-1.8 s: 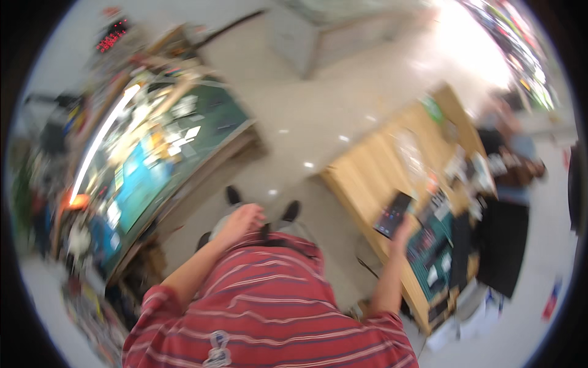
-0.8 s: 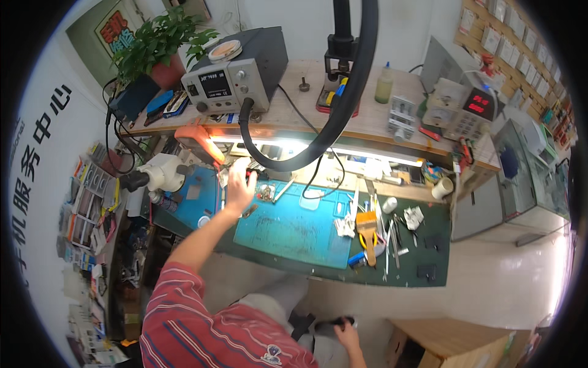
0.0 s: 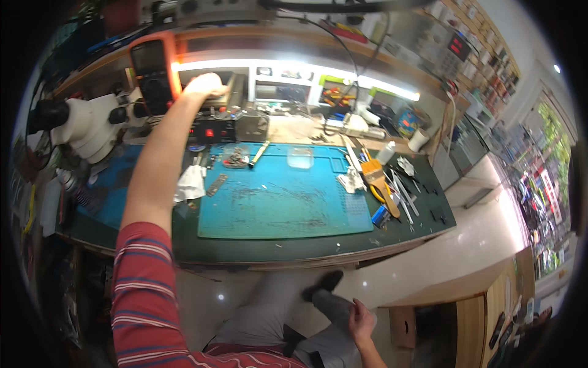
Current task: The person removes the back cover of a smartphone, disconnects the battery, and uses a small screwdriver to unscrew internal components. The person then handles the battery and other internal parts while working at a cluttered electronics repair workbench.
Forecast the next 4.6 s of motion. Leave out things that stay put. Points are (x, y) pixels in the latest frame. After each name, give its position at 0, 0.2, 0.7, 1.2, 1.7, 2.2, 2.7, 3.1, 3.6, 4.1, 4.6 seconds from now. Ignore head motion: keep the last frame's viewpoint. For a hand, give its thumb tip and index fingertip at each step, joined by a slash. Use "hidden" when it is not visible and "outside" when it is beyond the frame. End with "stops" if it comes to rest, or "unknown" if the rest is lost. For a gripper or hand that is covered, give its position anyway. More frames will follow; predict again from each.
crumpled stained tissue: (350, 180) (350, 180) (365, 176) (378, 178) stops
double-edge razor blade: hidden hidden (340, 185) (338, 181) (296, 171) (315, 154) (363, 178) hidden hidden hidden hidden
small clear plastic sheet: hidden hidden hidden hidden hidden hidden hidden hidden hidden (365, 172) (326, 157)
left hand: (229, 89)/(210, 92) (220, 91)/(205, 88) (217, 89)/(200, 87) (228, 88)/(201, 90) (228, 90)/(206, 86) (227, 86)/(210, 86) (220, 89)/(200, 86) (221, 88)/(198, 84) unknown
right hand: (353, 309)/(354, 300) (367, 278)/(368, 270) (375, 170)/(378, 169) (345, 191)/(346, 191) (299, 175)/(302, 173) (322, 159)/(321, 156) (371, 193)/(367, 183) (358, 197)/(357, 190) (353, 214)/(358, 197) (377, 166)/(383, 166) (341, 157)/(350, 154)

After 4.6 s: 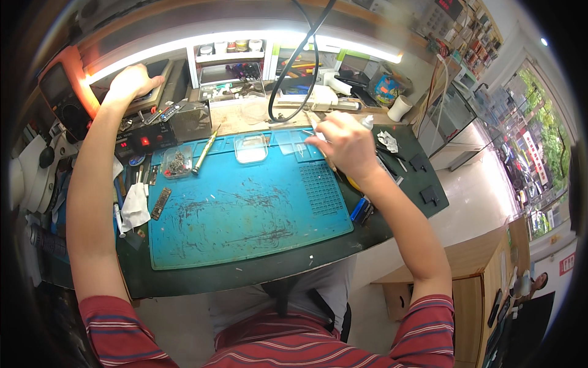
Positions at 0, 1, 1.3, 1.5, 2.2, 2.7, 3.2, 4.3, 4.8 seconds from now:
double-edge razor blade: hidden hidden hidden hidden (300, 147) (319, 213) hidden hidden (286, 227)
left hand: (162, 80)/(139, 81) (157, 84)/(138, 87) (154, 81)/(136, 81) (155, 81)/(137, 79) (155, 82)/(137, 75) (159, 80)/(140, 79) (171, 80)/(148, 80) (174, 78)/(150, 83) (170, 81)/(148, 78)
right hand: (311, 139)/(323, 134) (294, 117)/(296, 119) (313, 118)/(315, 119) (319, 116)/(319, 116) (309, 149)/(306, 142) (328, 218)/(326, 211) (293, 264)/(266, 259) (308, 251)/(312, 255) (290, 256)/(290, 233)

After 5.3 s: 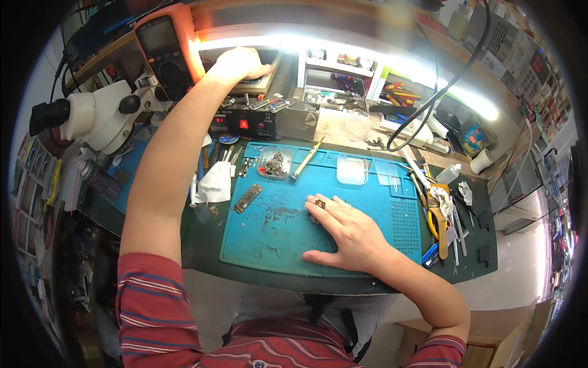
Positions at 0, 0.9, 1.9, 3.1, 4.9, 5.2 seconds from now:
light blue smartphone: (250, 76) (287, 105) (319, 207) (314, 218) (329, 234) (326, 232)
double-edge razor blade: (320, 203) (355, 187) (371, 168) (364, 190) (376, 241) (376, 241)
flat wooden paintbrush: (439, 217) (439, 217) (439, 217) (439, 217) (443, 216) (462, 202)
left hand: (275, 71)/(252, 63) (243, 115)/(265, 93) (326, 195)/(325, 165) (316, 215)/(317, 173) (327, 262)/(354, 222) (325, 261)/(349, 219)
right hand: (305, 254)/(310, 203) (359, 201)/(355, 194) (373, 174)/(374, 165) (358, 193)/(365, 190) (439, 233)/(446, 221) (432, 219)/(442, 205)

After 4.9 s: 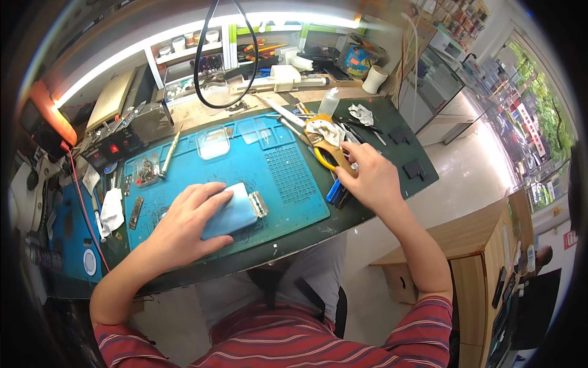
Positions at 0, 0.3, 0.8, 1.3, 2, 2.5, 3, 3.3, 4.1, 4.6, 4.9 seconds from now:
light blue smartphone: (216, 215) (213, 214) (214, 214) (214, 213) (189, 208) (184, 210) (183, 212) (182, 212) (182, 213) (185, 211) (181, 208)
double-edge razor blade: (258, 204) (258, 204) (258, 204) (258, 204) (231, 189) (231, 195) (233, 202) (233, 203) (233, 203) (235, 206) (238, 196)
blue and black pry card: hidden hidden (322, 170) (355, 221) (257, 158) (244, 165) (241, 176) (241, 179) (237, 182) (240, 179) (225, 172)
flat wooden paintbrush: (332, 147) (348, 126) stops
yellow-handled cutters: (326, 158) (328, 154) (353, 147) stops
left hand: (226, 242)/(230, 193) (225, 242)/(226, 193) (229, 245)/(227, 196) (227, 244)/(230, 195) (204, 227)/(230, 191) (209, 229)/(230, 197) (207, 229)/(230, 202) (209, 230)/(230, 204) (210, 230)/(230, 203) (210, 232)/(219, 189) (205, 226)/(211, 183)
right hand: (341, 167)/(345, 151) (327, 156)/(332, 137) (321, 202)/(326, 175) (363, 223)/(358, 216) (254, 161)/(255, 151) (242, 165)/(242, 158) (238, 176)/(235, 173) (237, 179)/(233, 171) (233, 184)/(231, 177) (229, 190)/(229, 173) (240, 189)/(236, 167)

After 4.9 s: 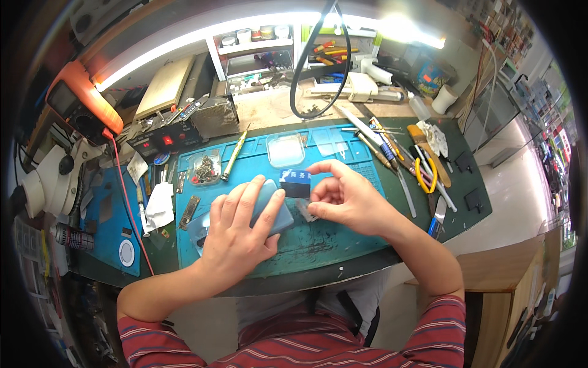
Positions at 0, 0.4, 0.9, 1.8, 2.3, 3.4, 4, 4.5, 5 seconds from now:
light blue smartphone: (242, 215) (250, 220) (249, 220) (243, 212) (250, 208) (261, 223) (259, 223) (255, 226) (235, 211)
double-edge razor blade: (306, 210) hidden hidden (346, 176) stops
blue and black pry card: (295, 183) (311, 193) (307, 201) (298, 210) (288, 212) (284, 249) (284, 249) (284, 249) (276, 215)
small clear squeeze bottle: (419, 108) (419, 108) (419, 108) (419, 108) (419, 108) (346, 112) (272, 98) (263, 106) (263, 106)
left hand: (264, 235)/(281, 195) (281, 240)/(290, 193) (283, 242)/(289, 189) (277, 225)/(268, 171) (272, 221)/(257, 164) (283, 243)/(281, 183) (287, 241)/(283, 182) (276, 239)/(280, 174) (252, 204)/(250, 174)
right hand: (311, 204)/(308, 179) (303, 195)/(310, 202) (303, 203)/(316, 212) (291, 208)/(304, 221) (290, 204)/(296, 220) (347, 110)/(352, 102) (272, 112)/(280, 85) (311, 195)/(321, 187) (275, 190)/(283, 187)

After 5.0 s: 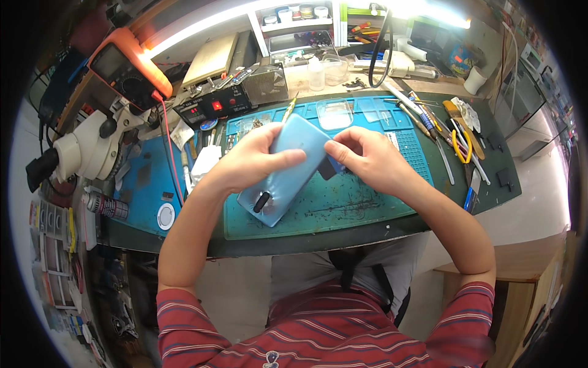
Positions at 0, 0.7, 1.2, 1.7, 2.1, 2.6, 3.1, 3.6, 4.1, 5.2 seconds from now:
light blue smartphone: (285, 170) (279, 155) (293, 155) (303, 153) (308, 150) (312, 160) (320, 171) (323, 161) (339, 153) (354, 153)
blue and black pry card: (331, 165) (321, 148) (344, 105) (352, 123) (348, 112) (352, 112) (366, 129) (382, 159) (376, 150) (360, 112)
left hand: (304, 161)/(299, 137) (285, 130)/(285, 116) (308, 144)/(297, 113) (330, 176)/(292, 106) (327, 172)/(301, 103) (330, 180)/(321, 115) (335, 189)/(338, 130) (293, 156)/(291, 132) (324, 156)/(315, 107) (350, 155)/(348, 92)
right hand: (325, 149)/(331, 149) (302, 148)/(310, 166) (327, 114)/(329, 114) (344, 127)/(343, 131) (344, 124)/(346, 126) (349, 126)/(349, 123) (365, 140)/(363, 132) (381, 162)/(382, 158) (369, 156)/(373, 149) (361, 125)/(363, 113)

